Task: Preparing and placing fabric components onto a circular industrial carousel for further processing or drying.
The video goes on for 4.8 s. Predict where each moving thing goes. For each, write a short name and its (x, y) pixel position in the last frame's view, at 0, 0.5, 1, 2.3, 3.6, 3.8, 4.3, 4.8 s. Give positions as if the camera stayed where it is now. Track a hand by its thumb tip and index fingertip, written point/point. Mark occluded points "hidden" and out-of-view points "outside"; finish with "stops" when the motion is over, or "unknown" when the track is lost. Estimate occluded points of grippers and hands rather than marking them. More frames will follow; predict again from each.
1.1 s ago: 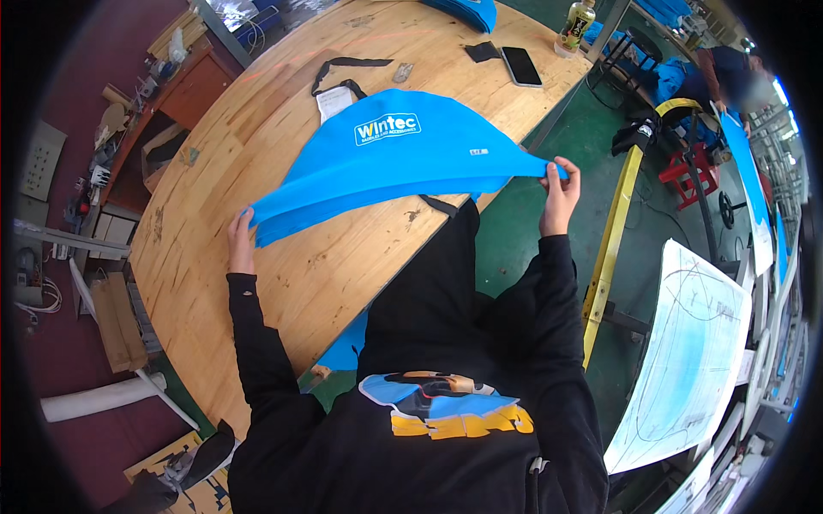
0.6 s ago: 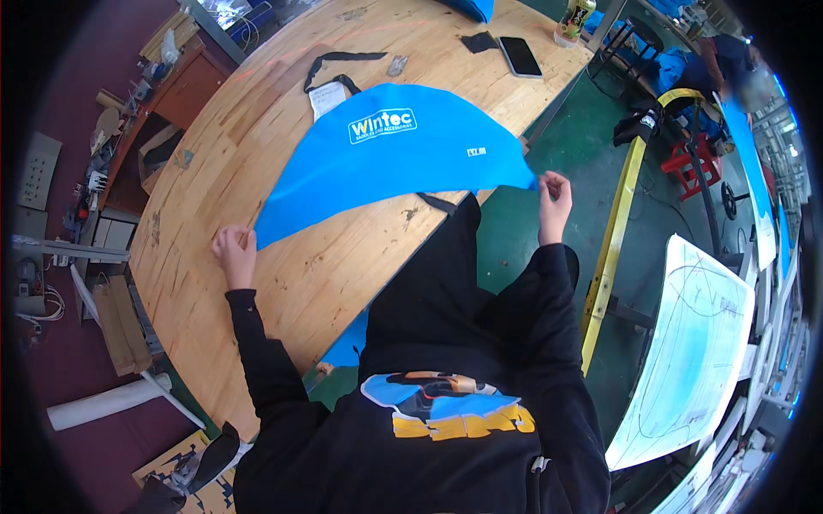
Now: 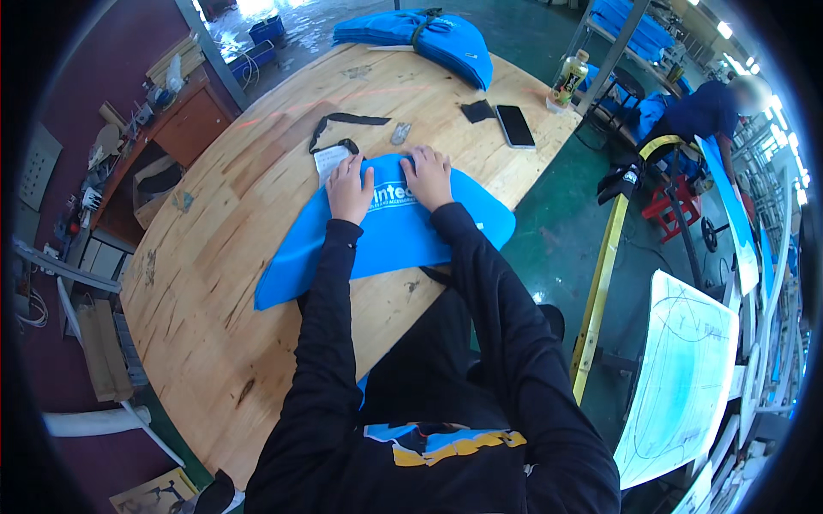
blue Wintec fabric panel: hidden hidden (640, 467) (687, 399) (683, 413) (688, 408) (650, 382) (433, 301)
left hand: (370, 173)/(363, 158) (366, 175)/(365, 170) (383, 190)/(381, 167) (656, 330)/(679, 314) (683, 372)/(690, 367) (686, 385)/(692, 384) (555, 303)/(567, 283) (246, 265)/(251, 237)
right hand: (405, 165)/(408, 155) (409, 175)/(409, 170) (415, 183)/(423, 158) (637, 446)/(645, 455) (670, 450)/(664, 447) (693, 416)/(684, 413) (673, 378)/(664, 368) (618, 238)/(601, 224)

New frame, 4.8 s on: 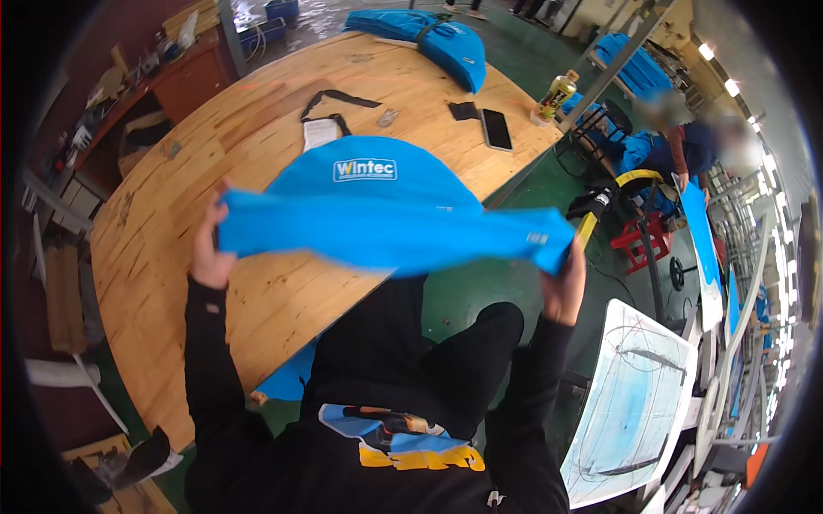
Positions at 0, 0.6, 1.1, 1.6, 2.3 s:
blue Wintec fabric panel: (392, 236) (357, 196) (348, 210) (357, 148) (363, 195)
left hand: (220, 206)/(229, 183) (243, 216)/(245, 213) (184, 212)/(194, 195) (205, 168)/(211, 158) (228, 222)/(230, 221)
right hand: (581, 240)/(566, 225) (495, 213)/(485, 211) (543, 201)/(530, 194) (523, 162)/(508, 158) (494, 213)/(486, 217)

